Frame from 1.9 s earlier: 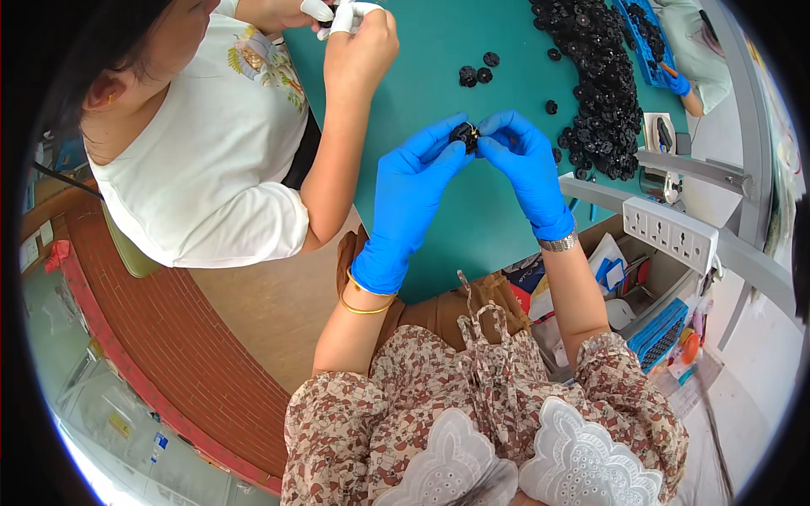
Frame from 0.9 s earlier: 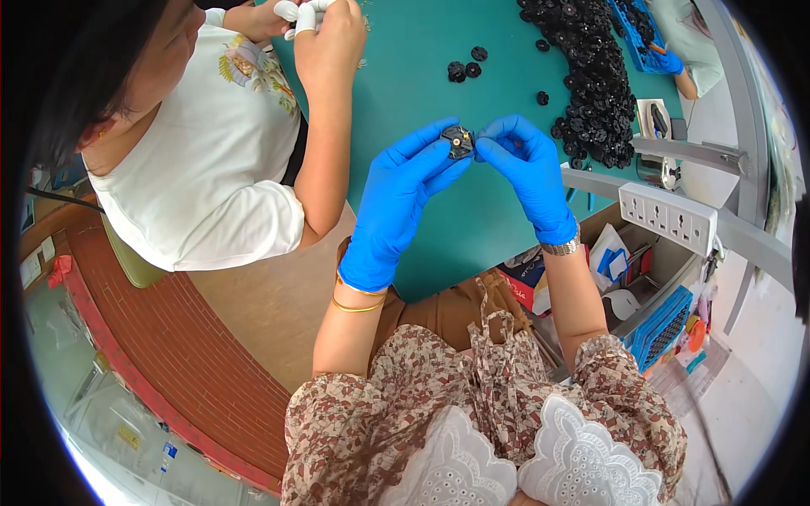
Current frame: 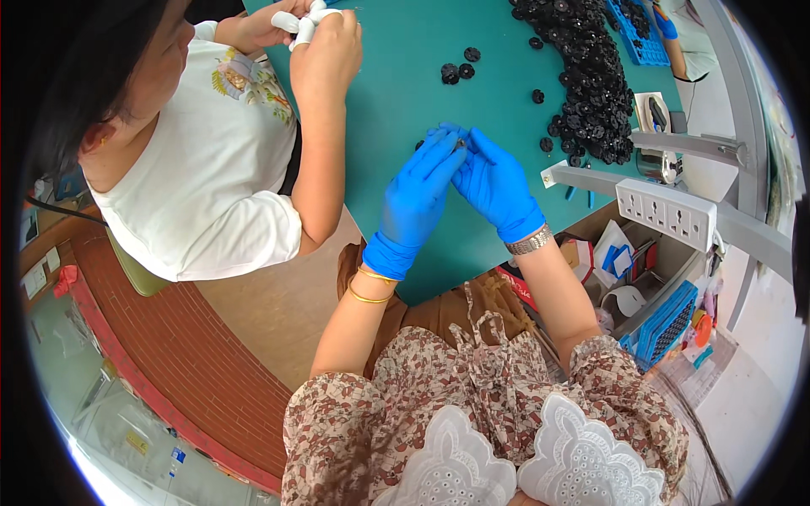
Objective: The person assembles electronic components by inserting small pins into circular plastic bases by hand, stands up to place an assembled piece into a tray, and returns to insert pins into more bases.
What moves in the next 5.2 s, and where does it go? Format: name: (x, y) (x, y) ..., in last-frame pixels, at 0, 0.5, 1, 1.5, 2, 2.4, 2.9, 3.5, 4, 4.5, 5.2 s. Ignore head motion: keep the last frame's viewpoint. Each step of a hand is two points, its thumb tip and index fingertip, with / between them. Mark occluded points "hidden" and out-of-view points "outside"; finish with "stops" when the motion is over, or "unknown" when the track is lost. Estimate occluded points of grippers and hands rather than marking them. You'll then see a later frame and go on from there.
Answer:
round black plastic base: (459, 145) (438, 145) (449, 162) (454, 222) (465, 260) (456, 232) (460, 231) (453, 233) stops
small metal pin: hidden hidden (461, 150) (466, 221) (474, 257) (471, 231) (471, 218) (466, 217) (466, 228) (461, 221) (468, 222)
left hand: (449, 164)/(462, 142) (424, 151)/(430, 133) (446, 168)/(444, 147) (448, 223)/(454, 201) (451, 263)/(459, 251) (454, 242)/(452, 216) (462, 241)/(459, 212) (459, 240)/(458, 210) (459, 239)/(458, 215) (453, 233)/(446, 220) (454, 236)/(452, 215)
right hand: (478, 133)/(451, 128) (480, 153)/(474, 147) (480, 163)/(469, 149) (480, 226)/(476, 188) (481, 280)/(479, 232) (484, 243)/(482, 211) (484, 219)/(490, 210) (480, 218)/(485, 209) (482, 218)/(479, 198) (472, 229)/(469, 212) (478, 220)/(484, 211)

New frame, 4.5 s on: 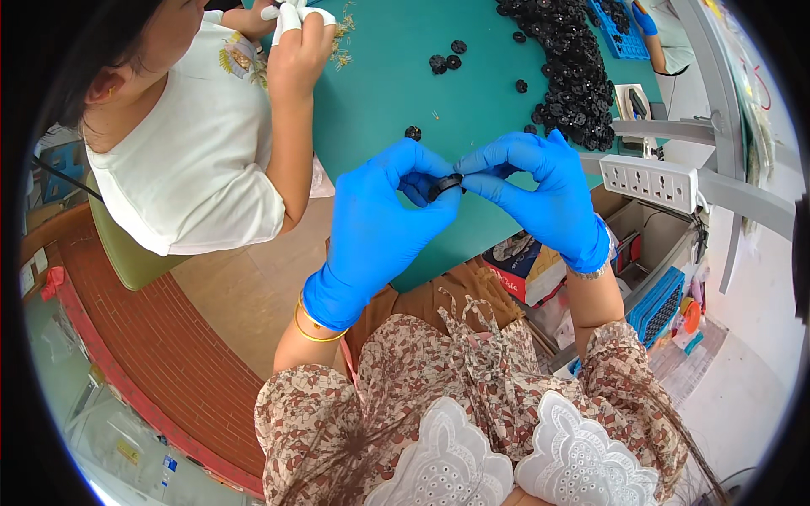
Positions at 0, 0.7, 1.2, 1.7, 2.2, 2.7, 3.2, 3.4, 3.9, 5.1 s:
round black plastic base: (447, 186) (451, 186) (436, 186) (433, 176) (431, 178) (432, 184) (435, 193) (436, 189) (442, 182) (430, 184)
left hand: (452, 189)/(445, 178) (453, 193)/(450, 174) (444, 191)/(440, 180) (439, 178)/(430, 166) (438, 179)/(433, 162) (437, 186)/(431, 169) (435, 200)/(435, 171) (438, 196)/(438, 166) (445, 189)/(444, 162) (434, 187)/(437, 166)
right hand: (470, 186)/(466, 170) (475, 177)/(480, 169) (459, 183)/(463, 172) (467, 169)/(455, 158) (470, 167)/(456, 159) (464, 183)/(460, 171) (466, 188)/(465, 176) (472, 189)/(467, 179) (472, 191)/(473, 171) (464, 181)/(461, 170)

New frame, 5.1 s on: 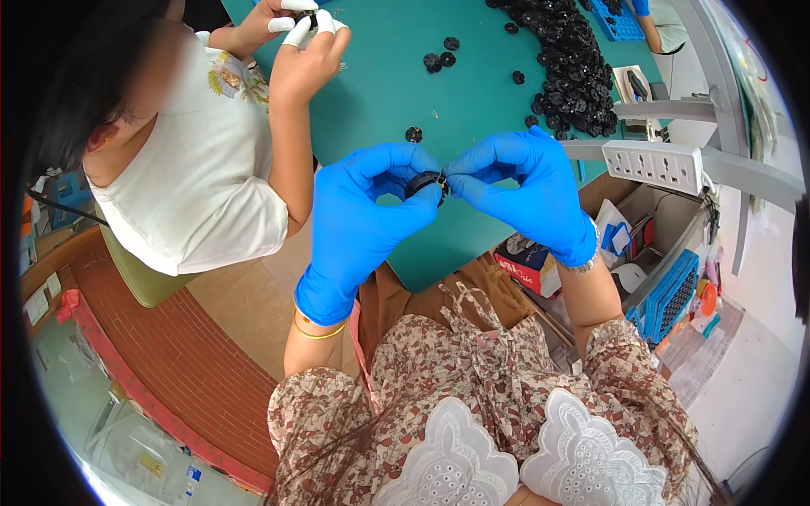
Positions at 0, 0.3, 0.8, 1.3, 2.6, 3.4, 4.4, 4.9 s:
round black plastic base: (427, 186) (425, 191) (430, 207) (435, 225) (482, 285) (474, 281) (453, 211) (445, 182)
small metal pin: (443, 178) (442, 181) (451, 201) (454, 218) (503, 292) (492, 295) (471, 208) (465, 174)
left hand: (431, 189)/(432, 168) (430, 194)/(431, 170) (431, 211)/(436, 181) (429, 234)/(441, 208) (481, 309)/(457, 318) (480, 301)/(461, 306) (453, 219)/(452, 191) (443, 192)/(440, 163)
right hand: (460, 181)/(456, 169) (459, 182)/(450, 173) (465, 198)/(450, 186) (471, 208)/(455, 195) (530, 275)/(514, 279) (513, 272)/(502, 278) (482, 204)/(478, 193) (481, 186)/(462, 172)

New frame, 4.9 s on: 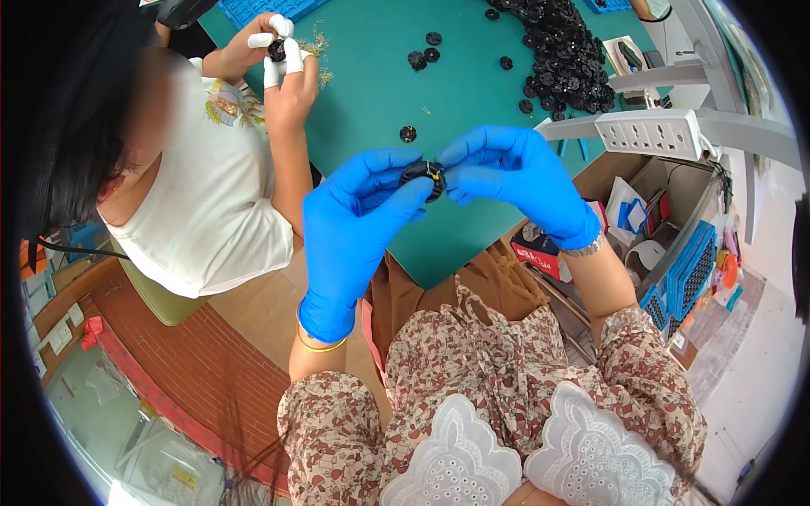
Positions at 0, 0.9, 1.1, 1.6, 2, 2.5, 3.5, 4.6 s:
round black plastic base: (423, 180) (425, 172) (423, 175) (422, 186) (420, 181) (424, 189) (399, 191) (415, 174)
small metal pin: (442, 170) (442, 163) (438, 169) hidden hidden hidden hidden (429, 147)
left hand: (421, 189)/(417, 162) (419, 188)/(414, 146) (422, 188)/(418, 145) (420, 195)/(416, 160) (419, 186)/(418, 172) (424, 194)/(420, 167) (399, 194)/(396, 184) (409, 176)/(411, 164)
right hand: (457, 179)/(441, 167) (453, 171)/(438, 156) (450, 175)/(438, 162) (440, 193)/(436, 190) (436, 171)/(431, 167) (435, 180)/(432, 178) (439, 184)/(442, 182) (437, 138)/(432, 143)

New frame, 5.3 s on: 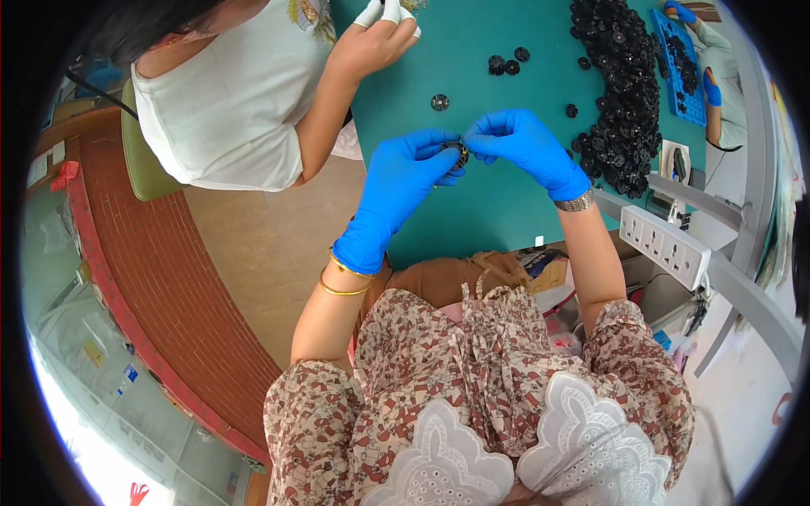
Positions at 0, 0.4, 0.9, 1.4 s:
round black plastic base: (454, 154) (455, 149) (453, 147) (453, 110)
small metal pin: (462, 142) (462, 136) (461, 134) (464, 102)
left hand: (456, 151)/(458, 140) (458, 146)/(459, 135) (456, 143)/(458, 133) (457, 115)/(456, 99)
right hand: (470, 142)/(471, 146) (470, 137)/(470, 143) (468, 131)/(465, 138) (470, 98)/(464, 102)

